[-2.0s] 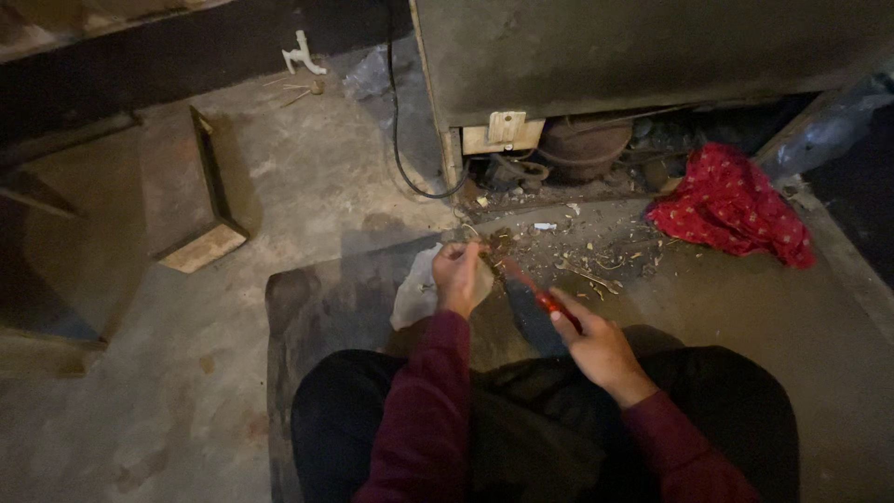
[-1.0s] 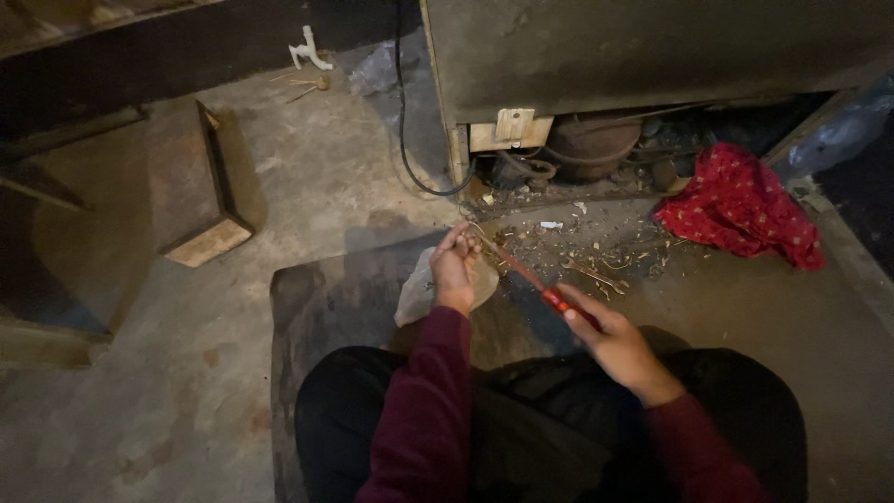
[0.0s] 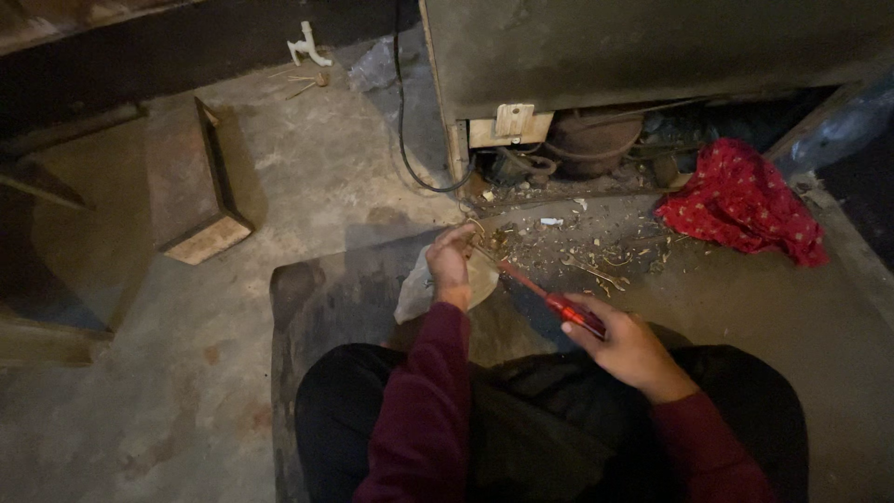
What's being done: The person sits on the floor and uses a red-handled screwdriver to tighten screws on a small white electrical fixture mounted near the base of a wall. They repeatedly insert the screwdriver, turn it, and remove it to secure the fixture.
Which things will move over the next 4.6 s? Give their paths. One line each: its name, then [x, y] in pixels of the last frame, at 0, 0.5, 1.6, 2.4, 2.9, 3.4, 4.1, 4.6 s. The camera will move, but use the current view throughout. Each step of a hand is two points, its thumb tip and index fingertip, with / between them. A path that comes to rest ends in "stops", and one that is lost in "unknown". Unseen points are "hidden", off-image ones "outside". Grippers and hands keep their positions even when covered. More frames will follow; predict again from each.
red-handled screwdriver: [542, 293] [543, 290] [523, 226] [516, 218] stops
left hand: [456, 237]/[466, 232] [458, 229]/[460, 218] [458, 152]/[452, 153] [454, 140]/[449, 142] stops
right hand: [565, 328]/[569, 292] [566, 322]/[575, 300] [532, 261]/[552, 239] [527, 256]/[546, 233] stops

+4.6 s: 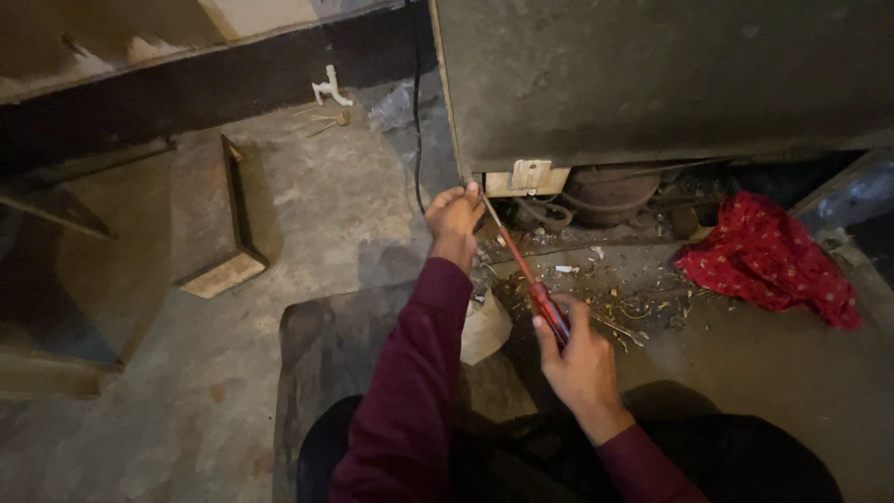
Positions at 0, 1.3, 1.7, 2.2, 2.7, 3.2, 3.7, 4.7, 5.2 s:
right hand: [540, 322]/[562, 299] [541, 318]/[534, 312] [539, 319]/[535, 310] [551, 315]/[549, 303] [552, 317]/[550, 305] [551, 319]/[550, 307] [548, 320]/[551, 308] [543, 315]/[548, 304] [541, 314]/[546, 303]

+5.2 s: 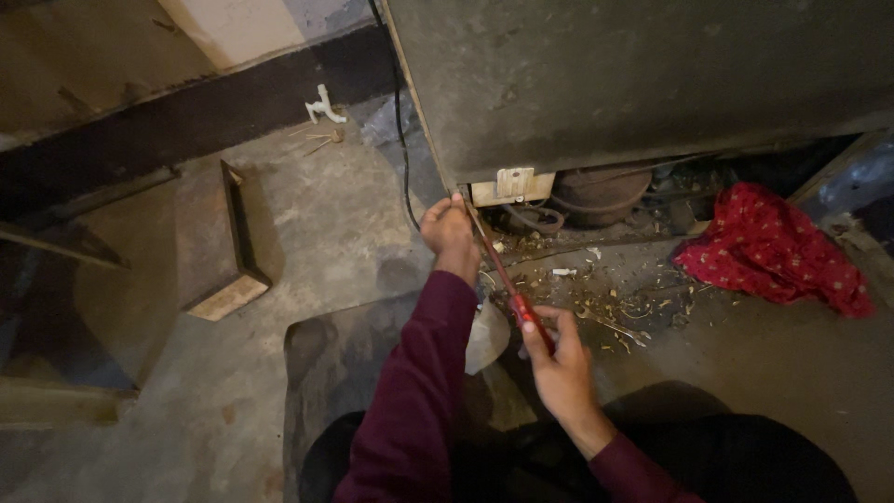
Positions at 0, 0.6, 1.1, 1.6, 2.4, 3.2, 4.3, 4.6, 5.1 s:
red-handled screwdriver: [513, 292] [506, 294] [501, 301] [498, 302] [505, 302] [499, 336] [518, 347] [507, 369] [539, 365]
white plastic bag: [485, 337] [485, 337] [485, 337] [485, 337] [485, 337] [485, 337] [485, 337] [367, 349] [367, 351]
left hand: [458, 196]/[450, 201] [459, 222]/[471, 225] [492, 275]/[510, 269] [495, 277]/[510, 271] [503, 277]/[513, 269] [504, 312]/[510, 312] [517, 344]/[511, 341] [436, 331]/[426, 323] [451, 313]/[449, 317]
right hand: [527, 325]/[532, 313] [524, 327]/[522, 317] [526, 333]/[514, 326] [507, 339]/[502, 334] [513, 339]/[505, 343] [543, 377]/[545, 356] [528, 365]/[528, 371] [525, 389]/[538, 380] [553, 383]/[566, 375]

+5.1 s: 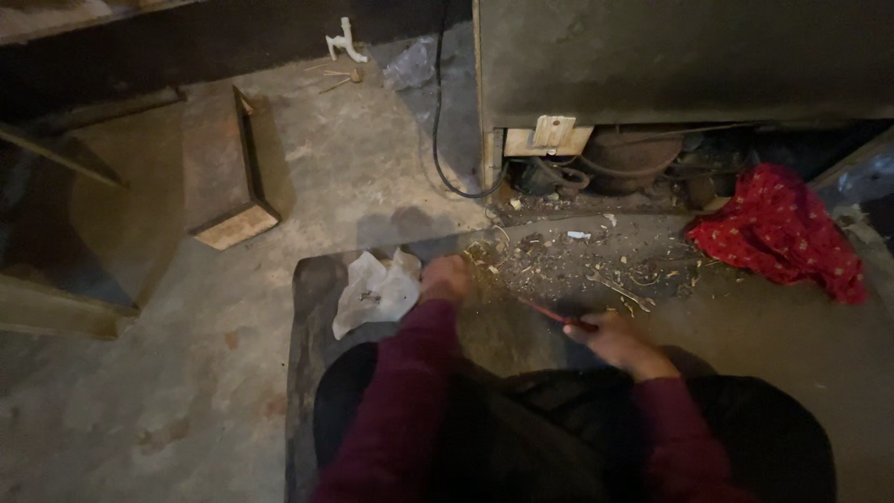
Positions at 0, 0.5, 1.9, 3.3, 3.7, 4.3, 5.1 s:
red-handled screwdriver: [549, 313] [564, 301] [557, 245] [546, 241] [542, 243] [536, 245] [530, 243]
left hand: [463, 261]/[460, 266] [482, 266]/[482, 271] [496, 151]/[496, 145] stops
right hand: [563, 330]/[573, 325] [573, 315]/[588, 311] [561, 264]/[568, 255] [548, 258]/[553, 254] [542, 257]/[548, 256] [546, 255]/[545, 251] [539, 254]/[538, 255]

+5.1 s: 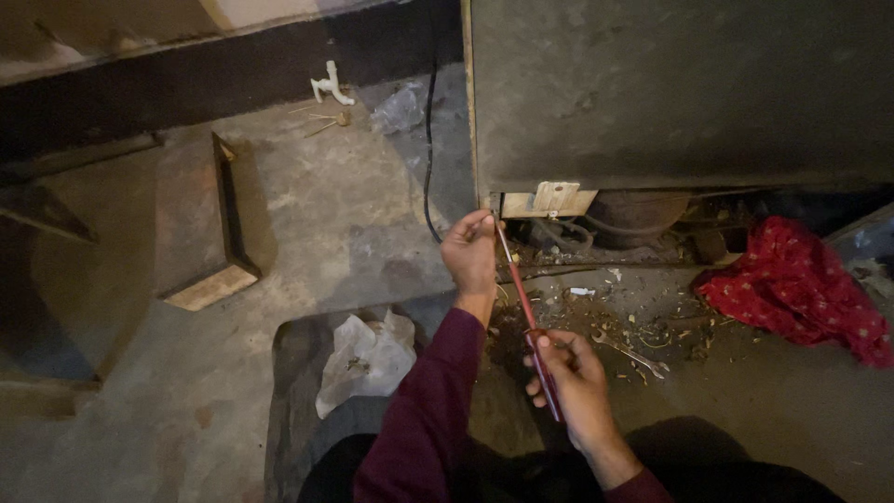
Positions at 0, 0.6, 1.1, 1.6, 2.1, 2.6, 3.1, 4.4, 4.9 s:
red-handled screwdriver: [532, 327] [529, 329] [534, 327] [527, 332] [535, 340] [530, 342] [525, 344] stops
left hand: [491, 219]/[489, 212] [488, 219]/[477, 218] [498, 237]/[504, 233] [502, 246]/[519, 246] [505, 276]/[526, 279] [521, 329]/[532, 319] [525, 331]/[525, 313] [525, 323]/[526, 322] [524, 315]/[533, 322]
right hand: [544, 342]/[541, 338] [524, 356]/[538, 340] [540, 348]/[536, 334] [520, 370]/[541, 345] [539, 365]/[539, 349] [541, 364]/[532, 358] [526, 366]/[525, 355] [532, 362]/[515, 373] [524, 365]/[532, 353]

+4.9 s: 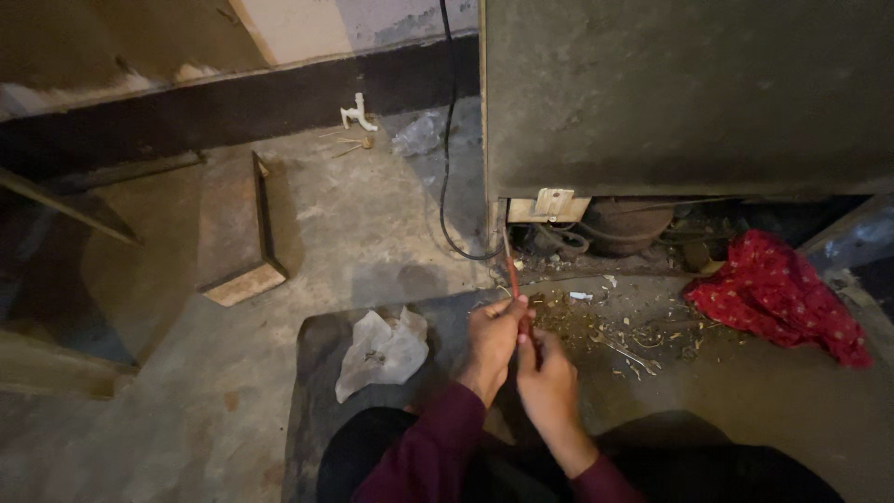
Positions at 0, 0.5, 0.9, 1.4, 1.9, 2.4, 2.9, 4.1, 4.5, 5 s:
left hand: [524, 297]/[532, 305] [519, 300]/[529, 300] [524, 297]/[532, 294] [512, 297]/[526, 297] [517, 305]/[524, 291] [516, 304]/[524, 292] [524, 307]/[529, 294] [522, 294]/[525, 287] stops
right hand: [523, 337]/[530, 330] [532, 336]/[518, 345] [546, 335]/[527, 337] [533, 340]/[515, 344] [518, 340]/[527, 321] [528, 336]/[513, 345] [526, 335]/[510, 342] [538, 324]/[525, 336] [531, 330]/[528, 327] [546, 315]/[522, 322]

